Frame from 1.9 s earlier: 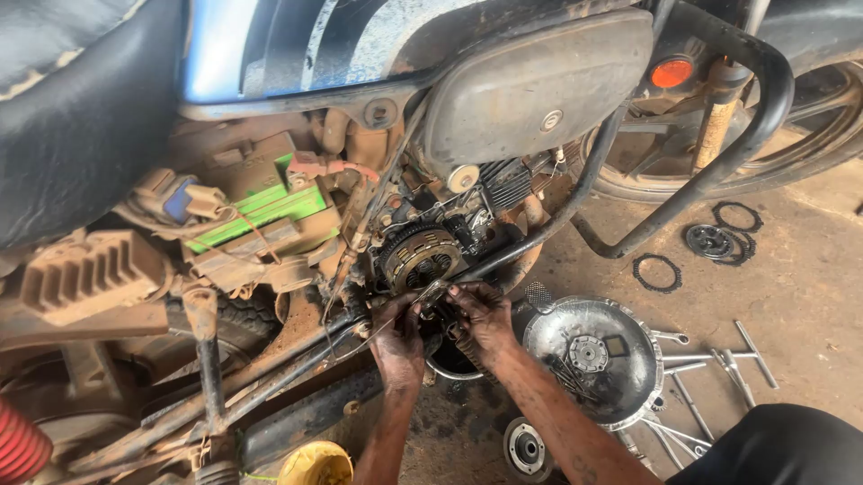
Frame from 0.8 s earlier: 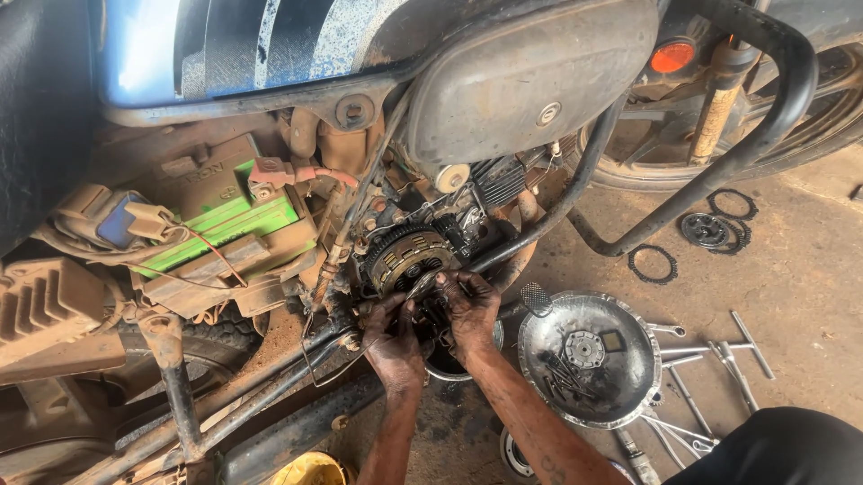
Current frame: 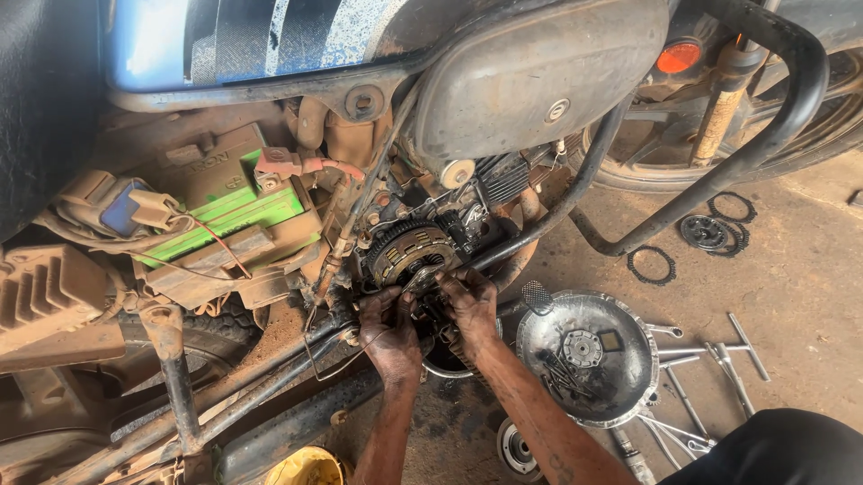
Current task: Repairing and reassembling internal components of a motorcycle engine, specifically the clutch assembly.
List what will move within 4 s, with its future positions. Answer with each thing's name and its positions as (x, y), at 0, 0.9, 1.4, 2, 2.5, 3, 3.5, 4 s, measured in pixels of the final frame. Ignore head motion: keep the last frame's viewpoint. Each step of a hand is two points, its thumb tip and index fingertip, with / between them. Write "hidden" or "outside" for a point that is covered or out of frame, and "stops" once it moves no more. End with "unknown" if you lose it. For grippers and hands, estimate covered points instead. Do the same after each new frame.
right hand: (441, 276)/(446, 284) (447, 268)/(445, 283) (444, 266)/(439, 283) (462, 280)/(446, 283) (440, 297)/(436, 289) (422, 285)/(424, 275) (417, 278)/(423, 270) (421, 272)/(422, 276)

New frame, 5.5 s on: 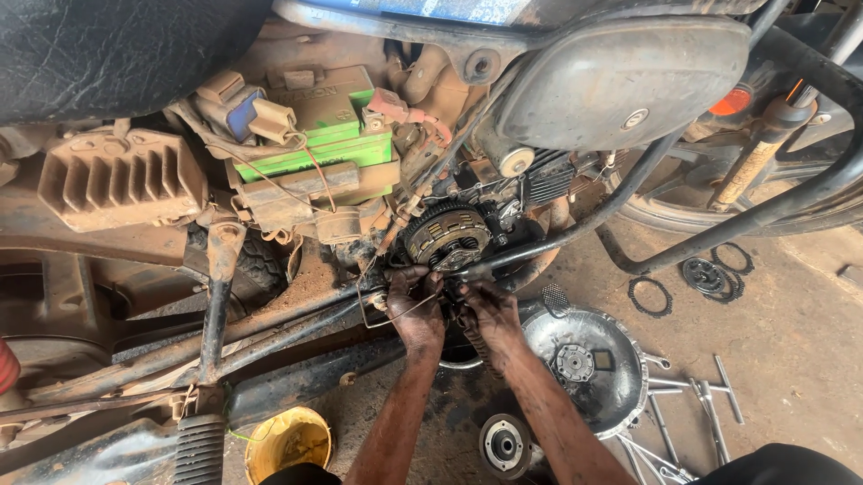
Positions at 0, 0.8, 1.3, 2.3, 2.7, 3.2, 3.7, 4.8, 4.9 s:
left hand: (421, 275)/(421, 273) (404, 281)/(421, 280) (379, 281)/(411, 278) (383, 282)/(413, 278) (406, 286)/(417, 279) (390, 282)/(411, 278) (417, 298)/(418, 277) (436, 279)/(445, 272) (442, 277)/(449, 274)
right hand: (462, 293)/(459, 295) (443, 279)/(448, 268) (445, 275)/(445, 277) (451, 267)/(443, 277) (443, 274)/(445, 274) (447, 271)/(435, 278) (449, 272)/(444, 274) (474, 283)/(476, 273) (475, 282)/(477, 271)

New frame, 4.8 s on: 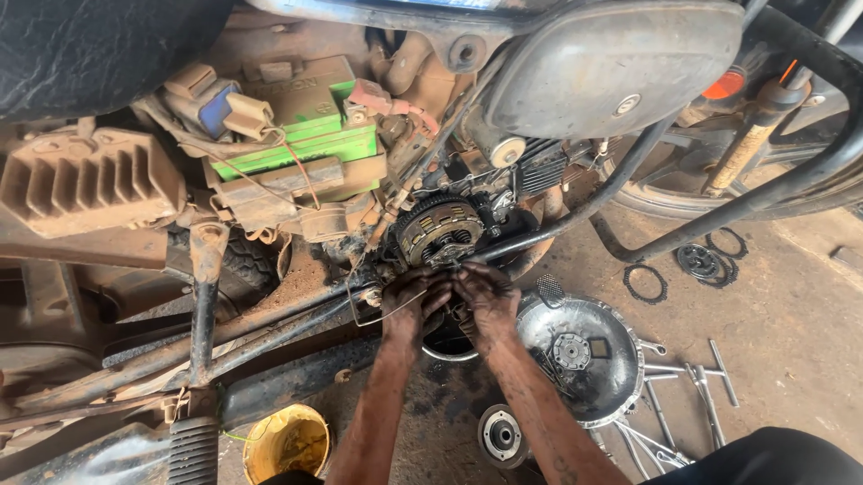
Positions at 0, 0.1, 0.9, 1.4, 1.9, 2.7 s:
left hand: (422, 275)/(430, 267) (427, 272)/(435, 269) (436, 276)/(445, 277) (426, 276)/(443, 285) (422, 277)/(444, 270) (421, 270)/(439, 278)
right hand: (460, 277)/(462, 267) (462, 276)/(463, 265) (452, 274)/(450, 270) (448, 264)/(445, 269) (451, 264)/(446, 270) (442, 264)/(446, 268)

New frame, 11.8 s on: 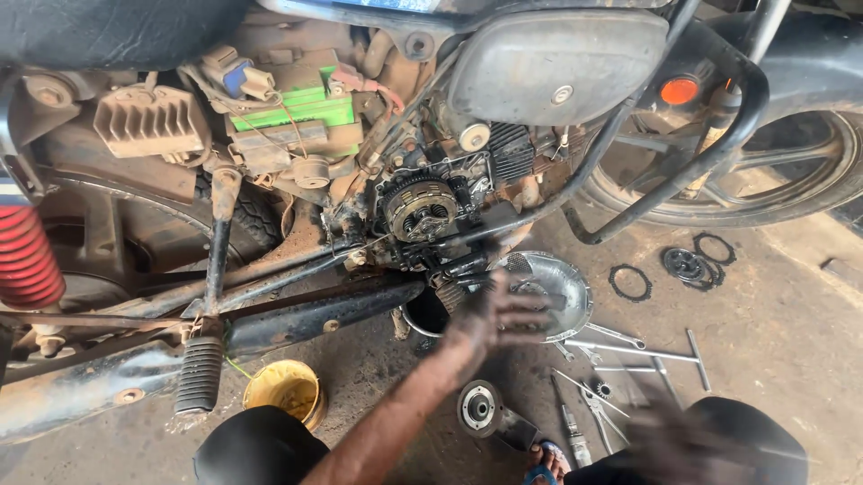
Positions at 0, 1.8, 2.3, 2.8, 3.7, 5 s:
long T-handle socket wrench: hidden (499, 337) (495, 338) (515, 356) (528, 346) (543, 345)
left hand: (497, 275)/(528, 277) (464, 266)/(477, 275) (467, 268)/(476, 276) (503, 302)/(517, 315) (418, 221)/(420, 224) (430, 244)/(437, 239)

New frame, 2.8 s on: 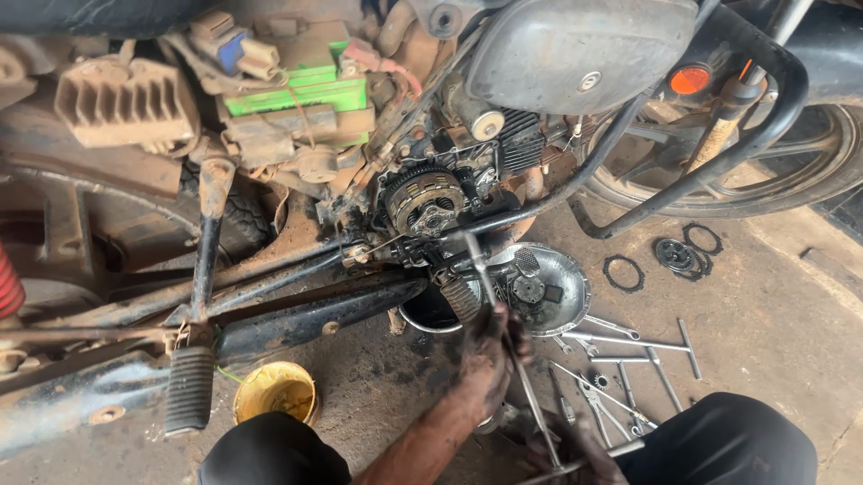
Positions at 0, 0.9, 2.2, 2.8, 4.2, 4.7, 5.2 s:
long T-handle socket wrench: (514, 357) (522, 345) (540, 344) (486, 330) (486, 336) stops
left hand: (504, 304)/(518, 317) (412, 219)/(414, 221) (423, 242)/(429, 236) (468, 280)/(477, 281) (473, 295)/(482, 304) (470, 291)/(481, 301) (470, 288)/(481, 301)
right hand: (579, 406)/(540, 417) (585, 432)/(554, 428) (592, 428)/(565, 419) (526, 406)/(514, 400) unknown

